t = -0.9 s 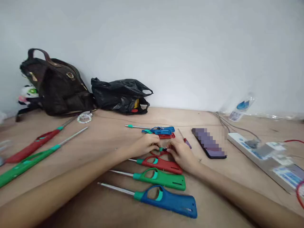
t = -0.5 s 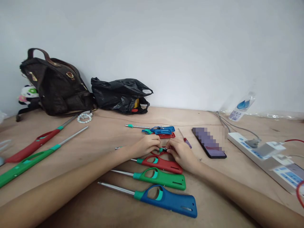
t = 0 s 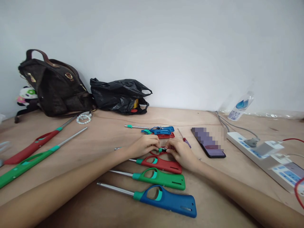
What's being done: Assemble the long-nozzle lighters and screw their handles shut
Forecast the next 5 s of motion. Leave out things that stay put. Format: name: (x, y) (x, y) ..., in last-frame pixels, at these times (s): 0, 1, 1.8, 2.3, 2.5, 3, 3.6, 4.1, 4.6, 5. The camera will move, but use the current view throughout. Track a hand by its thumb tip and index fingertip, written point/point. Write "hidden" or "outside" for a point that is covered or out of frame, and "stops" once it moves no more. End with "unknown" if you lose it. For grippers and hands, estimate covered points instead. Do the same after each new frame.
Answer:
left hand: (158, 146)/(158, 152) (158, 147)/(159, 151) (159, 146)/(159, 151) (159, 147)/(160, 151) (158, 146)/(159, 151) (156, 146)/(158, 152) (153, 146)/(157, 151) (152, 153)/(157, 155) (152, 144)/(155, 148) (153, 148)/(154, 148)
right hand: (171, 150)/(168, 151) (169, 150)/(167, 151) (169, 148)/(168, 150) (169, 149)/(168, 151) (169, 148)/(168, 151) (169, 150)/(168, 151) (168, 151)/(168, 154) (168, 154)/(168, 157) (171, 147)/(168, 149) (171, 149)/(167, 150)

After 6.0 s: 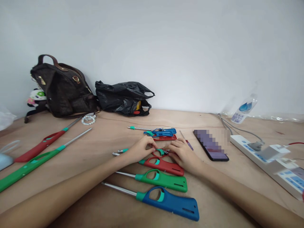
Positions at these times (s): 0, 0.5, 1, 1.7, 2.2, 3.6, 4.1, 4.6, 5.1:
red long-nozzle lighter: (161, 153) (161, 152) (161, 152) (161, 152) (161, 152) (161, 152) (161, 153) (161, 152) (160, 145)
red handle cover: (165, 139) (165, 139) (162, 139) (162, 132) (166, 144) (166, 150) (167, 151) (167, 150) (166, 143)
left hand: (155, 149)/(156, 150) (152, 146)/(155, 148) (147, 141)/(150, 143) (154, 132)/(150, 136) (150, 145)/(151, 144) (148, 150)/(149, 152) (150, 151)/(148, 154) (150, 149)/(148, 154) (151, 142)/(151, 144)
right hand: (169, 152)/(164, 153) (169, 153)/(164, 154) (172, 141)/(169, 143) (173, 130)/(172, 130) (172, 148)/(171, 144) (171, 154)/(170, 150) (171, 155)/(173, 152) (171, 156)/(172, 151) (172, 148)/(173, 147)

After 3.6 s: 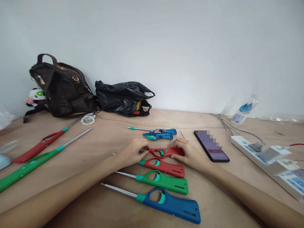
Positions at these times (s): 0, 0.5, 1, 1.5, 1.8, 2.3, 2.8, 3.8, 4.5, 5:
red long-nozzle lighter: (161, 153) (162, 154) (161, 153) (160, 146) (160, 146) (160, 144) (162, 146) (168, 145) (168, 149) (169, 152)
red handle cover: (167, 151) (167, 152) (167, 151) (166, 144) (166, 144) (166, 143) (163, 145) (170, 145) (170, 149) (171, 152)
left hand: (148, 151)/(149, 152) (150, 151)/(149, 155) (151, 149)/(148, 155) (151, 142)/(151, 145) (152, 145)/(152, 145) (151, 141)/(153, 142) (156, 144)/(157, 145) (144, 143)/(144, 142) (160, 148)/(157, 149) (166, 152)/(162, 148)
right hand: (172, 155)/(171, 150) (171, 156)/(173, 153) (171, 157)/(173, 151) (173, 149)/(173, 148) (172, 149)/(172, 147) (172, 149)/(173, 149) (162, 146)/(164, 148) (173, 146)/(172, 148) (167, 152)/(171, 156) (164, 155)/(168, 160)

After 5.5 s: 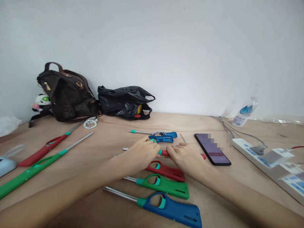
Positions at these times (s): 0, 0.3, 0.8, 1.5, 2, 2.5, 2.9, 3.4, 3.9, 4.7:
small purple and red screwdriver: (185, 141) (185, 141) (185, 141) (185, 141) (185, 141) (185, 141) (185, 141) (185, 141) (187, 145) (192, 124)
left hand: (157, 152)/(152, 157) (154, 155)/(154, 158) (157, 153)/(153, 154) (166, 159)/(168, 159) (166, 158)/(166, 159) stops
right hand: (173, 154)/(172, 157) (172, 155)/(171, 158) (170, 151)/(170, 153) (181, 153)/(177, 148) (213, 165)/(208, 167) (197, 156)/(195, 159) (180, 152)/(180, 156) (178, 153)/(178, 156) (181, 145)/(184, 148) (196, 117)/(196, 118)

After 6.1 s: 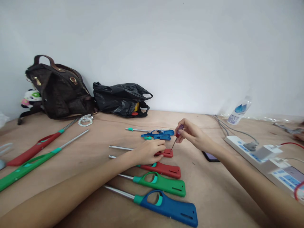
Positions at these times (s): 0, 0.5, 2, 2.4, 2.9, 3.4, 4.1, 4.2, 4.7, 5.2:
small purple and red screwdriver: (178, 135) (178, 135) (177, 138) (177, 138) (177, 138) stops
right hand: (178, 131)/(178, 130) (178, 131)/(178, 131) (173, 136)/(177, 136) (174, 136)/(174, 134) (174, 135)/(178, 136) (173, 134)/(179, 136) (173, 135)/(180, 137) (172, 136)/(178, 137) (174, 138)/(176, 138) (175, 137)/(180, 139)

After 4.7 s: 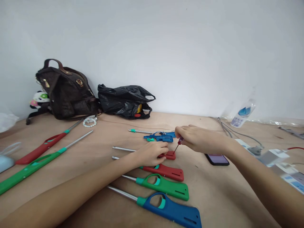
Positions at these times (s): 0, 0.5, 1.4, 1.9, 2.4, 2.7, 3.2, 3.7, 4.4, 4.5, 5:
red long-nozzle lighter: (161, 155) (161, 155) (162, 155) (161, 155) (161, 155) (161, 157) (155, 155) stops
red handle cover: (168, 155) (168, 155) (168, 154) (167, 155) (167, 154) (168, 156) (161, 156) stops
small purple and red screwdriver: (180, 142) (179, 142) (179, 143) (177, 143) (185, 130) hidden hidden hidden hidden hidden hidden
blue handle cover: (161, 139) (161, 139) (161, 139) (161, 139) (161, 139) (161, 139) (161, 139) (161, 140) (164, 147) stops
teal plastic trigger: (152, 140) (152, 140) (152, 140) (152, 140) (152, 140) (152, 140) (151, 140) (151, 140) (137, 140) (137, 140) hidden
left hand: (164, 157)/(163, 159) (164, 157)/(163, 159) (164, 156)/(163, 159) (164, 157)/(165, 158) (164, 157)/(164, 158) (165, 159)/(164, 159) (157, 142)/(158, 144) (148, 141)/(149, 142) (141, 133)/(142, 133) (145, 132)/(147, 132) (146, 129)/(149, 131)
right hand: (177, 140)/(179, 141) (178, 139)/(183, 142) (181, 142)/(180, 143) (175, 137)/(179, 140) (183, 126)/(189, 130) (190, 136)/(188, 135) (178, 141)/(176, 137) (172, 144)/(169, 145) (171, 130)/(168, 131) (170, 131)/(167, 132) (169, 129)/(167, 130)

